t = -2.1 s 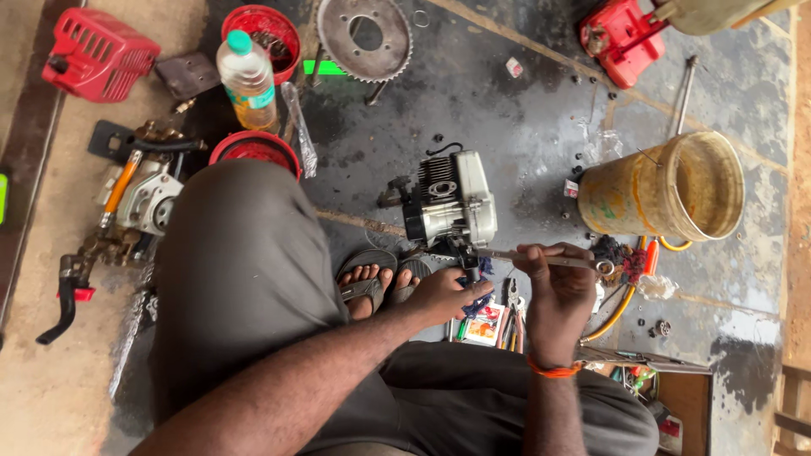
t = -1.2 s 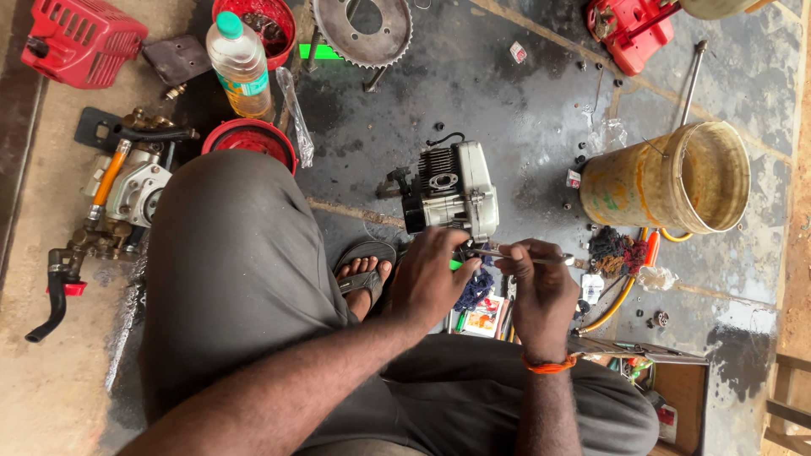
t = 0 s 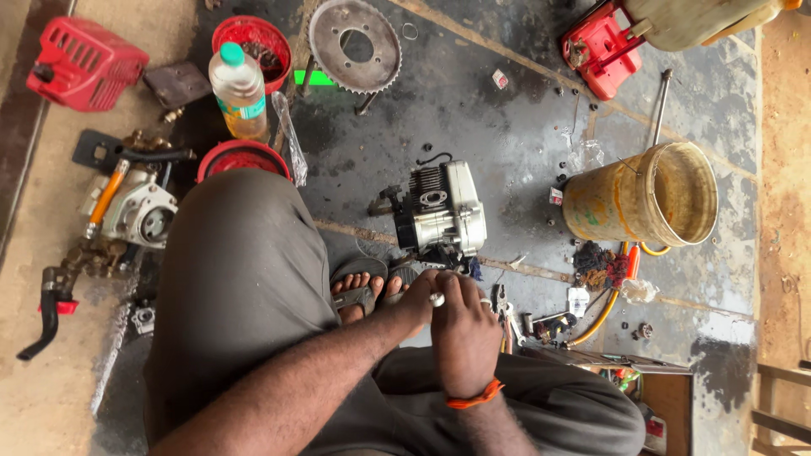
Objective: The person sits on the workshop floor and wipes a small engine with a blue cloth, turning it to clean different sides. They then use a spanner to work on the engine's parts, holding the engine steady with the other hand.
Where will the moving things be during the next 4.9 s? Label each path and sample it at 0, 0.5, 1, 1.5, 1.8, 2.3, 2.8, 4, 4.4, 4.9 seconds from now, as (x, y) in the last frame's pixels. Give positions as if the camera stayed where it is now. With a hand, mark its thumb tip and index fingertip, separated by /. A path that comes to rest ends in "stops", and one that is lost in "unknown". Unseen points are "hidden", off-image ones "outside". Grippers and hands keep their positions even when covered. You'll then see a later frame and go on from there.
steel spanner: (442, 293) (437, 296) (510, 266) (487, 266) (488, 271) (435, 290) (466, 285) (493, 274) (441, 290) (436, 293)
left hand: (461, 295)/(470, 291) (456, 299)/(464, 287) (468, 283)/(469, 292) (468, 282)/(473, 290) (469, 282)/(473, 291) (457, 287)/(464, 289) (463, 289)/(469, 286) (458, 258)/(471, 286) (464, 258)/(472, 269) (458, 253)/(473, 272)
right hand: (448, 301)/(443, 278) (446, 306)/(436, 274) (511, 264)/(508, 258) (475, 266)/(478, 257) (477, 267)/(484, 253) (437, 294)/(438, 272) (458, 281)/(457, 262) (481, 271)/(484, 259) (442, 300)/(444, 272) (441, 299)/(437, 271)

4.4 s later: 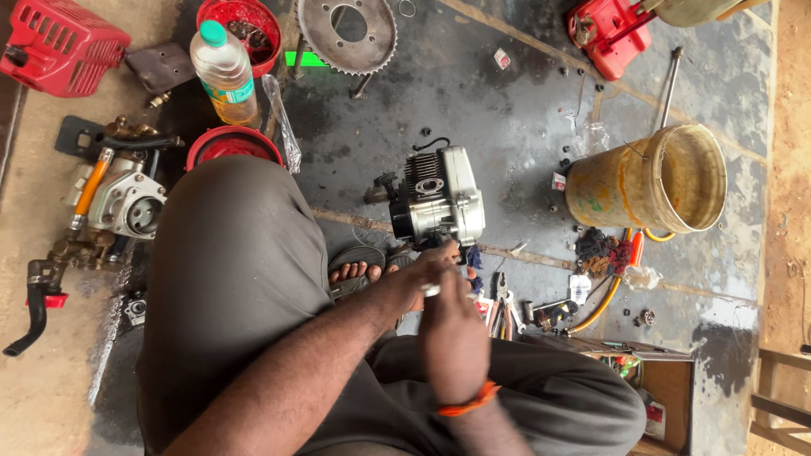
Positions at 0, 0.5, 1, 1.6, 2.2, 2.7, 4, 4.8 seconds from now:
steel spanner: (436, 282) (431, 286) (493, 257) (487, 265) (441, 274) (487, 264) (431, 281) (494, 261)
left hand: (462, 247)/(471, 258) (456, 242)/(471, 262) (454, 245)/(472, 279) (455, 247)/(471, 279) (451, 244)/(464, 259) (453, 242)/(472, 279) (456, 246)/(465, 262) (456, 248)/(471, 279)
right hand: (437, 293)/(439, 264) (436, 292)/(431, 264) (495, 253)/(491, 248) (481, 265)/(483, 250) (442, 287)/(441, 265) (482, 260)/(478, 253) (430, 295)/(431, 265) (491, 256)/(492, 241)

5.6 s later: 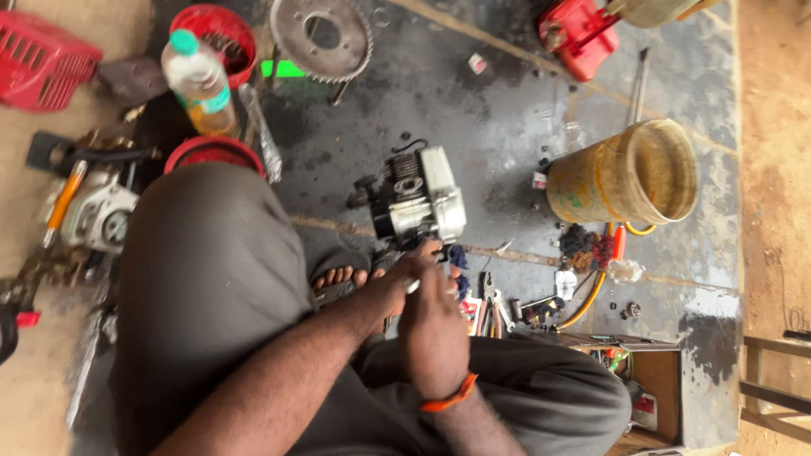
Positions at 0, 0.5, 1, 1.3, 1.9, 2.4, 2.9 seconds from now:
steel spanner: (418, 280) (472, 254) (463, 262) (439, 274) (409, 277) (473, 252) (468, 255)
left hand: (433, 249)/(449, 248) (434, 245)/(453, 277) (439, 248)/(452, 278) (433, 240)/(445, 264) (436, 243)/(444, 248) (435, 245)/(453, 278) (438, 246)/(452, 276)
right hand: (419, 295)/(421, 259) (471, 252)/(475, 237) (458, 263)/(461, 243) (433, 279)/(436, 254) (413, 289)/(408, 259) (477, 252)/(476, 238) (463, 257)/(463, 241)

